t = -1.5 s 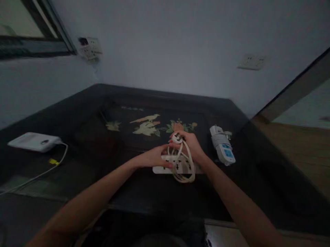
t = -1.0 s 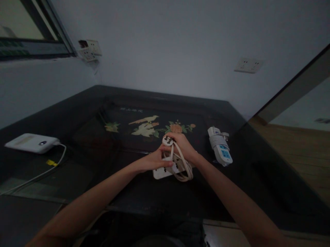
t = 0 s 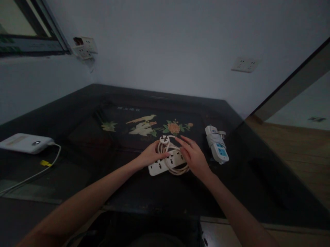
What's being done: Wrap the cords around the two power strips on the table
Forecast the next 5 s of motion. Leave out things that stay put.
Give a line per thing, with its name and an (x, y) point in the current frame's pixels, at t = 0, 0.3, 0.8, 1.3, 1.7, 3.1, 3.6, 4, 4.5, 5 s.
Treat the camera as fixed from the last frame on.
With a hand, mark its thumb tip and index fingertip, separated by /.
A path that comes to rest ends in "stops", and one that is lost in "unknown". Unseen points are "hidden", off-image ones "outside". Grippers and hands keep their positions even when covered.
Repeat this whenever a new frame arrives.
white power strip with cream cord: (170, 161) (170, 161) (169, 160) (169, 160) (165, 153) (124, 124) (124, 120) (123, 118) (123, 118) (124, 121)
white power strip with blue sockets: (217, 144) (217, 144) (217, 144) (217, 144) (217, 144) (217, 144) (217, 144) (217, 144) (217, 144) (212, 140)
left hand: (171, 154)/(169, 144) (168, 155)/(167, 144) (168, 153)/(165, 146) (171, 153)/(165, 138) (164, 147)/(158, 137) (115, 119)/(102, 109) (128, 129)/(133, 121) (128, 127)/(132, 120) (137, 127)/(138, 117) (167, 152)/(174, 147)
right hand: (182, 149)/(176, 140) (182, 146)/(177, 136) (174, 144)/(173, 144) (173, 146)/(170, 147) (188, 141)/(182, 137) (189, 156)/(185, 156) (199, 157)/(195, 157) (201, 158)/(196, 158) (228, 145)/(232, 140) (208, 147)/(224, 133)

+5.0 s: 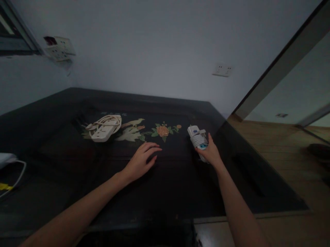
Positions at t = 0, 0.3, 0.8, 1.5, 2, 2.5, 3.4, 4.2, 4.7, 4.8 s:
white power strip with blue sockets: (199, 140) (171, 144) (161, 147) (169, 144) (164, 155) (160, 143) (158, 145) (161, 145) (163, 155) (165, 155)
left hand: (156, 156)/(162, 151) (155, 155)/(157, 146) (162, 170)/(163, 155) (159, 164)/(156, 160) (151, 156)/(146, 157) (140, 143)/(139, 148) (145, 146)/(141, 149) (149, 146)/(144, 149) (144, 148)/(143, 151) (144, 149)/(143, 152)
right hand: (196, 147)/(209, 133) (172, 155)/(178, 134) (165, 161)/(171, 141) (178, 148)/(178, 138) (189, 140)/(185, 142) (171, 156)/(169, 149) (188, 140)/(188, 139) (143, 188)/(139, 172) (193, 142)/(190, 140) (185, 148)/(182, 142)

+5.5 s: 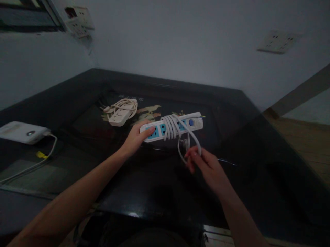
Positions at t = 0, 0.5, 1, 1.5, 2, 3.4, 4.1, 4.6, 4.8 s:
white power strip with blue sockets: (172, 128) (183, 154) (178, 135) (175, 136) (181, 139) (181, 136) (178, 134) (183, 152) (174, 124)
left hand: (156, 128)/(152, 133) (160, 144)/(159, 145) (163, 135)/(158, 138) (162, 136)/(156, 138) (155, 134)/(154, 138) (158, 134)/(156, 137) (162, 136)/(158, 138) (153, 137)/(155, 140) (151, 125)/(154, 128)
right hand: (191, 151)/(186, 157) (199, 149)/(193, 142) (173, 161)/(175, 153) (191, 150)/(188, 155) (201, 149)/(195, 147) (187, 154)/(182, 147) (174, 168)/(172, 168) (211, 147)/(206, 143) (191, 160)/(188, 159)

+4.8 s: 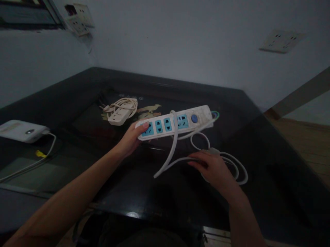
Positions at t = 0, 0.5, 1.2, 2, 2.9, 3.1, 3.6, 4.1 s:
white power strip with blue sockets: (174, 124) (168, 174) (174, 127) (179, 139) (138, 94) (130, 86) (147, 120) (153, 131)
left hand: (150, 124)/(153, 128) (145, 144)/(146, 146) (156, 126)/(161, 129) (159, 134)/(163, 139) (123, 108)/(130, 106) (112, 103)/(122, 101) (124, 123)/(129, 122) (134, 132)/(139, 133)
right hand: (191, 161)/(188, 160) (225, 144)/(222, 152) (199, 162)/(189, 158) (231, 137)/(226, 138) outside outside (233, 155)/(229, 155) (197, 156)/(199, 150)

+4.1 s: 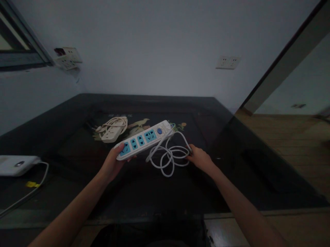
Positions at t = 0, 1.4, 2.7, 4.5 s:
white power strip with blue sockets: (144, 141) (158, 149) (170, 152) (166, 133)
left hand: (127, 143)/(132, 144) (144, 145)/(143, 149) (159, 154)/(157, 157) (138, 139)/(144, 140)
right hand: (186, 156)/(186, 151) (186, 159)/(188, 157) (169, 160)/(162, 151) (202, 184)/(198, 181)

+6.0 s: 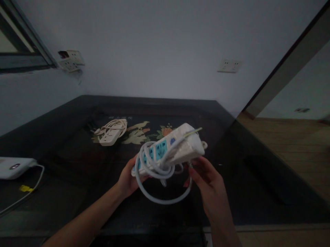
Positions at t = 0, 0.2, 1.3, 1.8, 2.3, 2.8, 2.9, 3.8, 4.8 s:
white power strip with blue sockets: (166, 152) (175, 189) (178, 183) (166, 154) (153, 143) (148, 139) (148, 140) (169, 165) (166, 175)
right hand: (190, 168)/(190, 156) (186, 170)/(186, 159) (204, 167)/(200, 156) (237, 161)/(235, 153) (169, 230)/(163, 210) (158, 216)/(153, 192) (165, 210)/(163, 185) (172, 180)/(165, 173) (173, 184)/(169, 173)

